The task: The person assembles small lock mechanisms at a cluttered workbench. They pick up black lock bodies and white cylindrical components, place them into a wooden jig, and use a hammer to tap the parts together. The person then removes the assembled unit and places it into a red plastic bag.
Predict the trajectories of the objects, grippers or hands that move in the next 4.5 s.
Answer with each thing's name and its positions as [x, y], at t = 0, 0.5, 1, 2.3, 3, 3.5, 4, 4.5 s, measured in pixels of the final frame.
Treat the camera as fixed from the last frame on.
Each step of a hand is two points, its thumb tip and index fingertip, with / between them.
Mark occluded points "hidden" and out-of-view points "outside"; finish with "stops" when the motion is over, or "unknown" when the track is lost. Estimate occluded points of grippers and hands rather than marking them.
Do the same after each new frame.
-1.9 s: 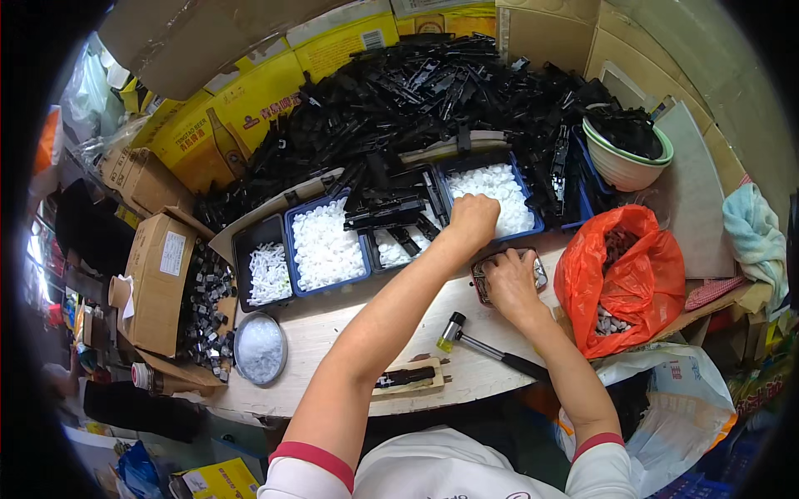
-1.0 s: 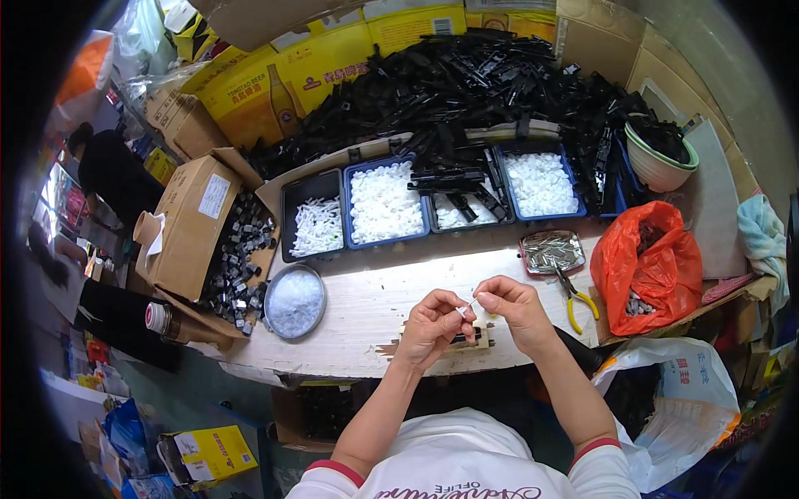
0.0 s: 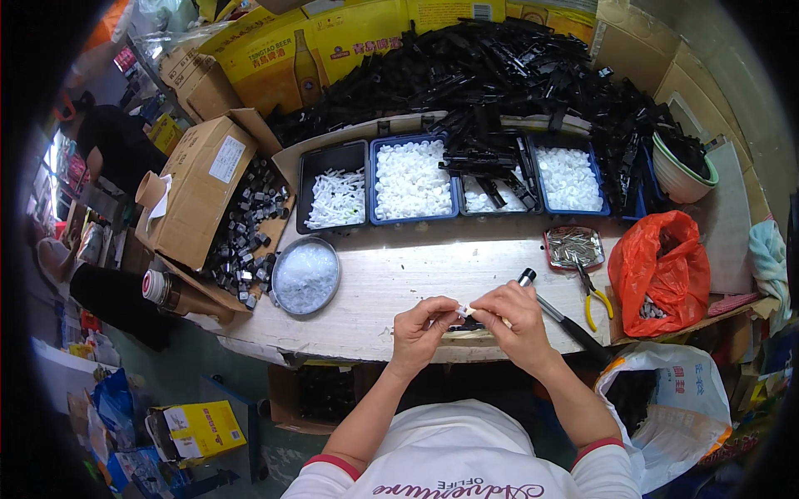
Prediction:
thin white plastic piece: hidden hidden hidden hidden [311, 257] [308, 268] [304, 280] [417, 303]
small grey metal piece: hidden hidden hidden hidden [669, 256] [671, 251] [597, 267] [449, 312]
left hand: [454, 317]/[455, 305] [453, 330]/[451, 322] [457, 330]/[457, 324] [349, 195]/[347, 189] [312, 257]/[312, 257] [318, 286]/[319, 280] [310, 284]/[307, 278] [410, 306]/[413, 299]
right hand: [476, 314]/[475, 309] [474, 327]/[475, 324] [476, 326]/[475, 322] [656, 265]/[657, 255] [666, 260]/[666, 259] [668, 260]/[671, 252] [593, 278]/[596, 265] [467, 322]/[459, 311]

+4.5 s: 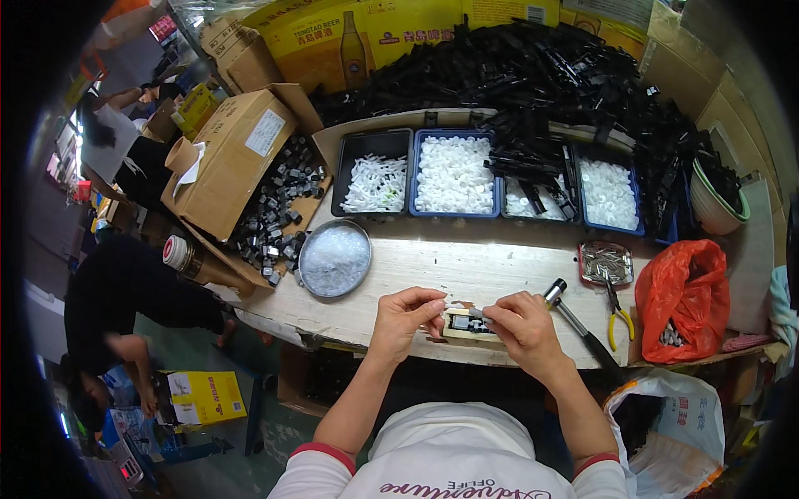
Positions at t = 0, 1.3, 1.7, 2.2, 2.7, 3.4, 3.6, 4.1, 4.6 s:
small grey metal piece: [478, 313] [508, 328] [508, 330] hidden hidden hidden hidden hidden hidden
left hand: [439, 303]/[443, 296] [486, 334]/[487, 313] [486, 335]/[487, 320] [482, 335]/[487, 330] [484, 337]/[487, 332] [481, 339]/[485, 333] stops
right hand: [494, 326]/[488, 313] [523, 337]/[521, 322] [522, 337]/[520, 325] [527, 345]/[516, 334] [528, 332]/[520, 330] [561, 175]/[559, 166] [545, 178]/[540, 166] [558, 176]/[554, 172] [667, 195]/[666, 193]

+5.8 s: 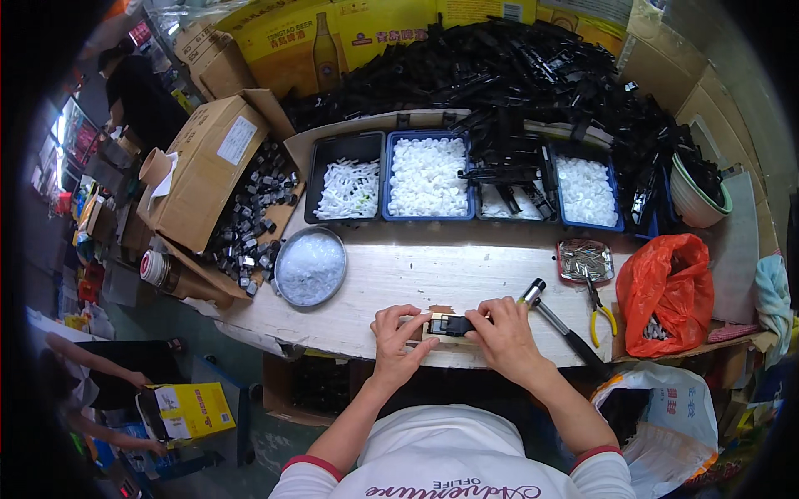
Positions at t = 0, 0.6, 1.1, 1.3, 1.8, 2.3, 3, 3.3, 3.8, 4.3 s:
yellow-faced mallet with black handle: [564, 329] [564, 329] [564, 329] [562, 326] [560, 363] [554, 357] [515, 338] [511, 334] [559, 330] [559, 330]
yellow-handled pliers: [598, 307] [598, 307] [598, 307] [598, 307] [598, 307] [598, 307] [598, 307] [598, 307] [598, 307] [578, 323]
black lock body: [457, 327] [457, 327] [457, 327] [457, 327] [457, 327] [457, 327] [457, 327] [457, 327] [478, 326] [434, 342]
black lock cover: [469, 326] [453, 327] [470, 326] [470, 326] [470, 326] [470, 326] [470, 326] [470, 326] [474, 322] [433, 343]
left hand: [435, 343]/[430, 318] [437, 340]/[436, 321] [438, 340]/[469, 327] [435, 338]/[472, 329] [436, 340]/[470, 330] [435, 337]/[470, 321] [433, 338]/[423, 300] [422, 346]/[407, 304] [469, 333]/[479, 304] [441, 321]/[443, 302]
right hand: [472, 335]/[473, 317] [460, 339]/[457, 316] [546, 314]/[553, 296] [546, 320]/[550, 306] [522, 348]/[523, 334] [515, 345]/[520, 336] [467, 323]/[474, 316] [466, 320]/[473, 313] [568, 316]/[573, 307] [567, 326]/[576, 325]

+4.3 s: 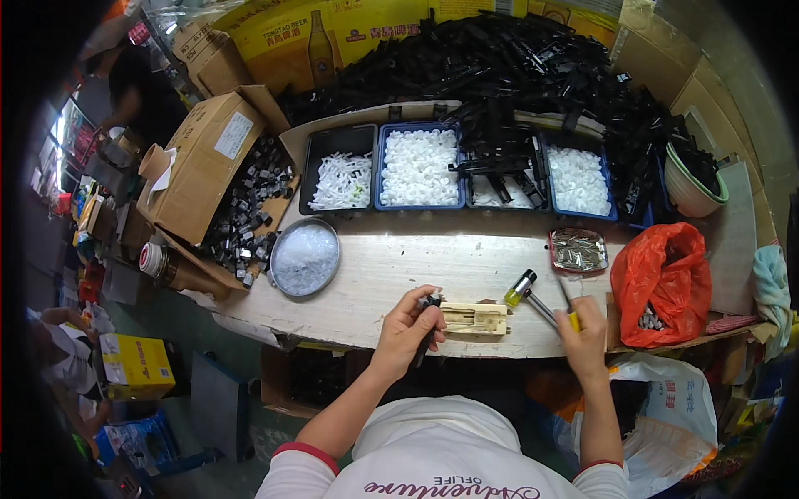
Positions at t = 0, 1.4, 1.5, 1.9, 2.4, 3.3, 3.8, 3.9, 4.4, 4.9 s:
yellow-handled pliers: [572, 312] [436, 366] [428, 366] [590, 289] stops
black lock body: [426, 329] [380, 389] [363, 393] hidden hidden hidden hidden hidden hidden hidden
black lock cover: [426, 332] [385, 390] [368, 393] hidden hidden hidden hidden hidden hidden hidden
black lock body: hidden hidden hidden hidden hidden [465, 302] [452, 314] stops
small metal end cap: hidden hidden hidden hidden hidden [300, 317] [396, 312] [400, 314] [439, 315] [437, 316]
left hand: [433, 308]/[435, 290] [388, 362]/[404, 366] [375, 367]/[383, 366] [302, 333]/[305, 341] [276, 278]/[275, 274] [301, 318]/[300, 310] [386, 312]/[391, 304] [391, 314]/[396, 306] [436, 311]/[433, 308] [435, 313]/[433, 311]
right hand: [561, 315]/[570, 314] [446, 380]/[458, 372] [441, 373]/[452, 362] [583, 294]/[594, 294] [541, 241]/[543, 235] [488, 328]/[481, 322] [475, 330]/[454, 316] stops

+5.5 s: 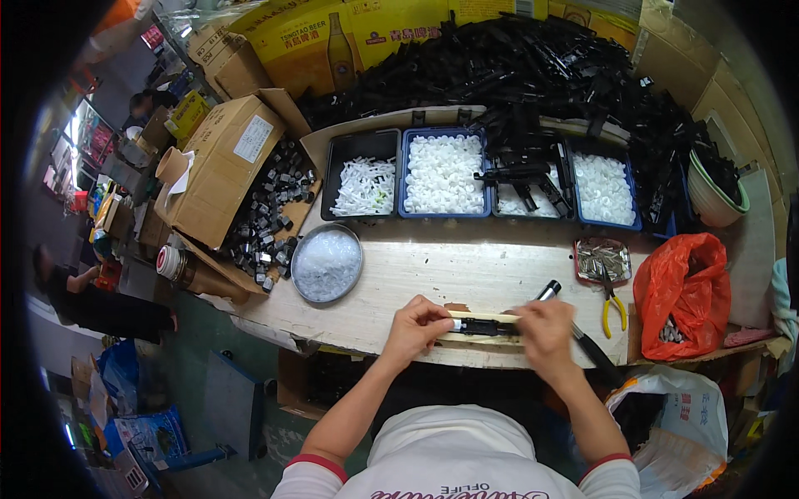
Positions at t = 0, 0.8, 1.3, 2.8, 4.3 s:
small white plastic cylinder: hidden hidden [437, 187] [476, 330] [467, 320]
left hand: [452, 324]/[449, 321] [461, 189]/[453, 183] [436, 191]/[442, 189] [476, 337]/[480, 315] [461, 327]/[466, 314]
right hand: [528, 325]/[522, 313] [612, 289]/[616, 286] [588, 261]/[587, 261] [485, 330]/[488, 327] [478, 328]/[476, 323]

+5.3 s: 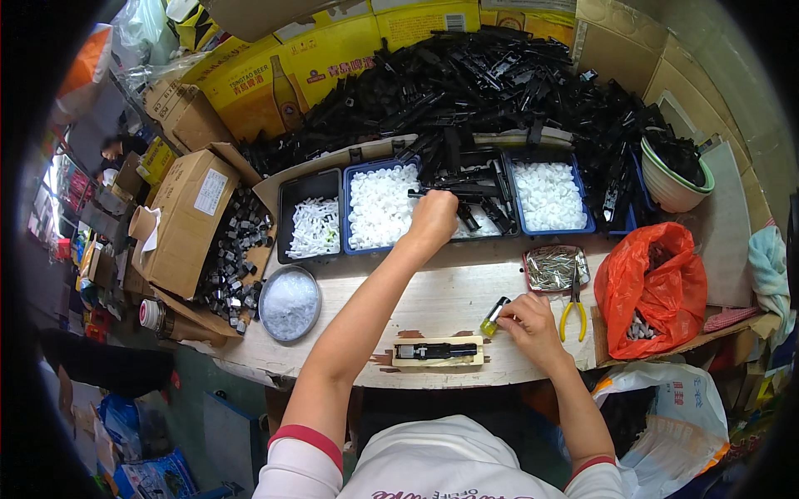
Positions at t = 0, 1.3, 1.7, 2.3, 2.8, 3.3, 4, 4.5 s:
small white plastic cylinder: hidden hidden hidden hidden hidden hidden [546, 195] [473, 316]
left hand: [448, 215]/[450, 212] [430, 357]/[433, 353] [432, 356]/[435, 353] [423, 360]/[426, 341] [432, 358]/[431, 345] [551, 228]/[543, 219] [545, 199]/[548, 198] [467, 319]/[474, 306]
right hand: [502, 322]/[506, 318] [439, 338]/[438, 334] [441, 347]/[440, 341] [448, 358]/[444, 353] [463, 351]/[455, 345] [549, 277]/[552, 272] [548, 268]/[546, 261] [494, 299]/[491, 291]

